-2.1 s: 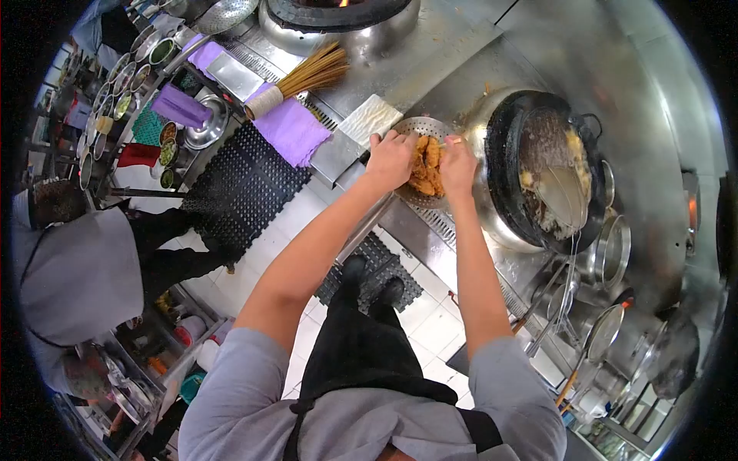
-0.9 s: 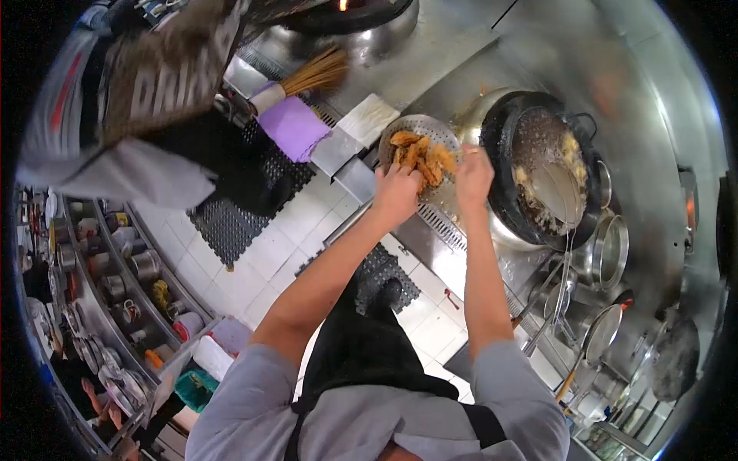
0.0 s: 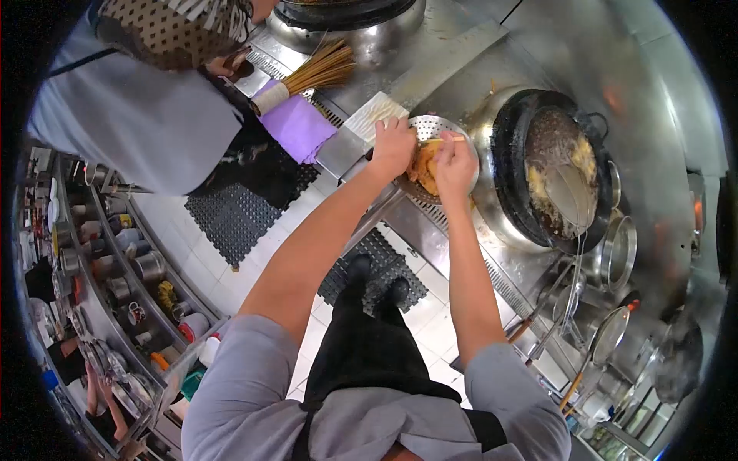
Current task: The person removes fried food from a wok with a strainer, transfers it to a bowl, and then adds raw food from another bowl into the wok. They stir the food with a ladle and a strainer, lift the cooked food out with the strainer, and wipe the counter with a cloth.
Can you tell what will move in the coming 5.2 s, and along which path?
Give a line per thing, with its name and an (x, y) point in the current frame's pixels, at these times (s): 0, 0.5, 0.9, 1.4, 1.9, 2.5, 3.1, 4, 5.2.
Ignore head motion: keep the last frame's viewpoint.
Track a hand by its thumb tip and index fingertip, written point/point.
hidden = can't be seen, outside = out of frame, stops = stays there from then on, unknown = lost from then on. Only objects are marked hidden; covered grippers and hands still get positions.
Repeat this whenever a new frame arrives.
mesh strainer with wire handle: (570, 196) (570, 196) (570, 196) (570, 196) (570, 196) (570, 196) (570, 196) (622, 200) (618, 221)
mesh strainer with wooden handle: (609, 334) (609, 334) (609, 334) (609, 334) (609, 334) (616, 345) (678, 335) (615, 160) (609, 123)
wooden chopstick: (445, 139) (487, 146) (485, 164) (519, 168) hidden hidden hidden hidden hidden
left hand: (405, 146)/(410, 139) (426, 156)/(433, 127) (428, 178)/(443, 142) (415, 167)/(420, 148) (296, 280)/(297, 266) (397, 331)/(400, 314) (571, 402)/(582, 383) (429, 329)/(438, 284) (504, 205)/(516, 176)
right hand: (452, 137)/(448, 137) (500, 145)/(495, 145) (492, 164)/(486, 163) (529, 172)/(521, 166) (597, 313)/(597, 310) (584, 383)/(593, 383) (591, 366)/(587, 354) (594, 280)/(596, 275) (596, 311)/(595, 306)

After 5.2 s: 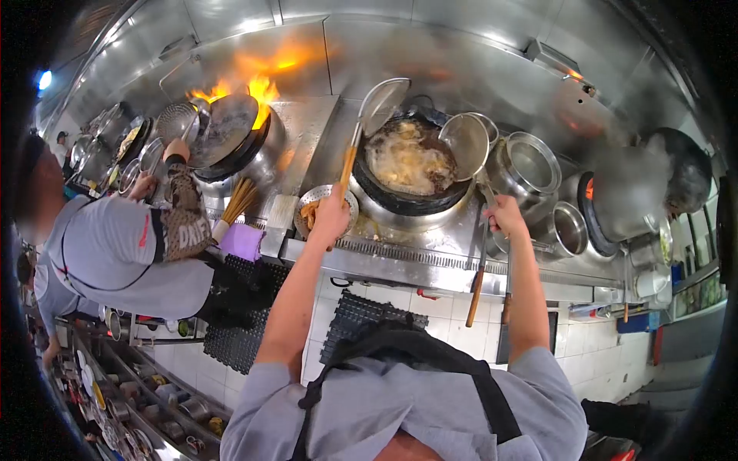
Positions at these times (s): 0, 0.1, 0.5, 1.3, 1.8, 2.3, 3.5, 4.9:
perforated steel ladle: (324, 212) (324, 212) (324, 212) (324, 212) (324, 212) (326, 213) (378, 122) (328, 212)
mesh strainer with wire handle: (464, 146) (458, 149) (427, 129) (416, 174) (431, 170) (428, 177) (435, 176) hidden
mesh strainer with wooden handle: (383, 107) (394, 113) (380, 104) (576, 205) (578, 221) stops
golden-brown fried pieces: (310, 212) (310, 212) (310, 212) (310, 212) (310, 212) (327, 213) (398, 141) hidden
left hand: (346, 204)/(341, 186) (347, 201)/(344, 184) (333, 219)/(324, 194) (546, 271)/(543, 269) (541, 290)/(553, 266) (313, 271)/(312, 270) (355, 189)/(347, 172) outside
right hand: (492, 211)/(489, 209) (486, 213)/(482, 211) (473, 192)/(469, 177) (461, 248)/(458, 230) (482, 243)/(476, 226) (484, 247)/(479, 227) (482, 259)/(482, 241) (314, 388)/(309, 382)

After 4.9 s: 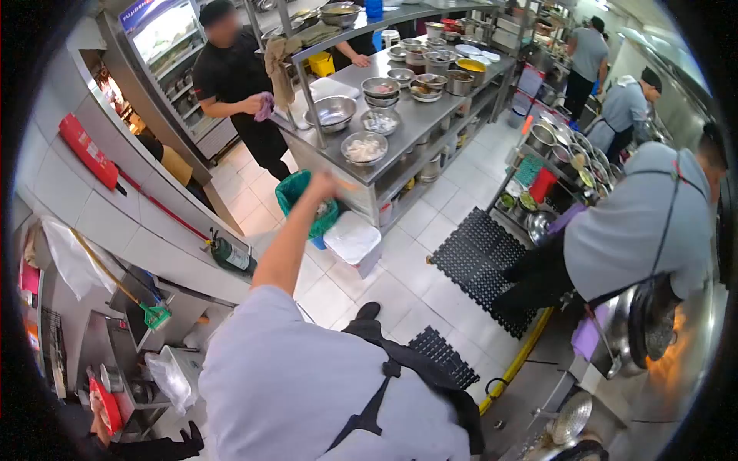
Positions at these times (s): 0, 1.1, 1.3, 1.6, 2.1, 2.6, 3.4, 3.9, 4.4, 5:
perforated steel ladle: (572, 417) (572, 417) (572, 417) (572, 417) (572, 417) (572, 417) (572, 417) (572, 417) (601, 437) outside
left hand: (334, 190)/(333, 184) (369, 121)/(377, 119) (399, 55)/(413, 52) (378, 20)/(407, 21) (346, 42)/(363, 55) (483, 341)/(504, 337) (475, 362)/(476, 357) (523, 384)/(516, 388) (566, 434)/(570, 432) outside
right hand: (449, 353)/(454, 348) (425, 192)/(426, 198) (419, 146)/(418, 143) (444, 220)/(445, 220) (429, 364)/(423, 366) (418, 378)/(411, 381) outside outside outside unknown

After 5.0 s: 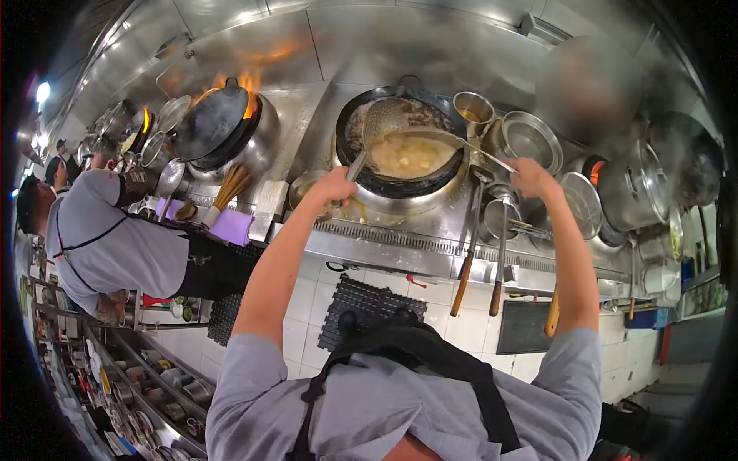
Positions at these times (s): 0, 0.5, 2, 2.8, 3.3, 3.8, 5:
perforated steel ladle: (390, 129) (401, 148) (310, 196) (306, 201) (306, 201) (307, 199) (293, 219)
mesh strainer with wire handle: (424, 141) (435, 130) (403, 146) stops
large steel mixing bowl: outside outside outside outside outside (238, 363) (264, 269)
pale fried tofu cubes: (409, 157) (403, 154) (309, 200) (307, 203) (307, 203) (305, 204) (281, 258)
left hand: (354, 190)/(350, 184) (361, 188)/(357, 187) (299, 265)/(301, 262) outside outside (245, 394)/(244, 386) (276, 273)/(268, 262)
right hand: (518, 178)/(503, 163) (432, 229)/(439, 215) (379, 305)/(382, 304) (308, 358)/(314, 356) (353, 343)/(355, 345) (308, 251)/(308, 255) (359, 305)/(350, 276)

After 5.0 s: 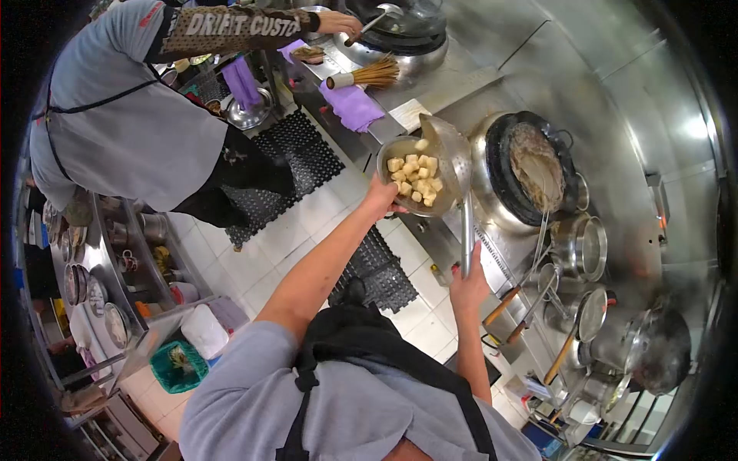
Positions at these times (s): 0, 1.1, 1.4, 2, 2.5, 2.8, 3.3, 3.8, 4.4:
perforated steel ladle: (447, 156) (446, 148) (449, 144) (449, 144) (449, 144) (449, 144) (449, 144) (464, 140) (484, 133)
mesh strainer with wire handle: (542, 179) (542, 179) (542, 179) (542, 179) (542, 179) (542, 179) (542, 179) (568, 174) (546, 163)
large steel mixing bowl: (416, 176) (115, 304) (66, 332) (78, 345) (90, 341) hidden hidden hidden hidden
steel bowl of raw white pieces: (116, 325) (116, 325) (116, 325) (130, 319) (426, 253) (484, 245) stops
pale fried tofu cubes: (415, 176) (115, 297) (67, 337) (80, 349) (90, 342) hidden hidden hidden hidden
left hand: (400, 185)/(392, 168) (142, 318)/(139, 308) (90, 333)/(88, 330) (96, 334)/(99, 332) (221, 313)/(226, 304) (364, 267)/(367, 258) (418, 210)/(425, 216) (436, 196)/(435, 187) (460, 192)/(458, 184)
right hand: (459, 270)/(480, 243) (443, 201)/(442, 205) (301, 233)/(302, 224) (143, 313)/(141, 306) (424, 277)/(436, 265) (475, 262)/(484, 258) (535, 261)/(552, 249) (572, 246)/(570, 235) (558, 240)/(553, 236)

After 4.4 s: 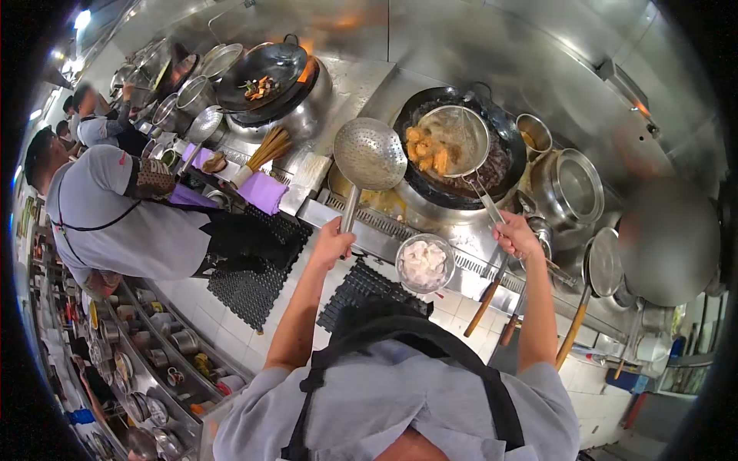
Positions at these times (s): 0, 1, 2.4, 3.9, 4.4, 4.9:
perforated steel ladle: (370, 153) (357, 178) stops
mesh strainer with wire handle: (452, 141) (520, 117) (528, 123) (566, 117) (621, 242) hidden
golden-brown fried pieces: (428, 151) (362, 186) stops
left hand: (354, 238)/(353, 228) (332, 251)/(333, 242) (436, 195)/(434, 201) (387, 318)/(388, 309) (304, 262)/(308, 259) (318, 369)/(320, 371)
right hand: (498, 225)/(492, 221) (539, 211)/(539, 192) (549, 204)/(549, 194) (567, 182)/(571, 165) (573, 294)/(570, 296) (518, 270)/(523, 265)

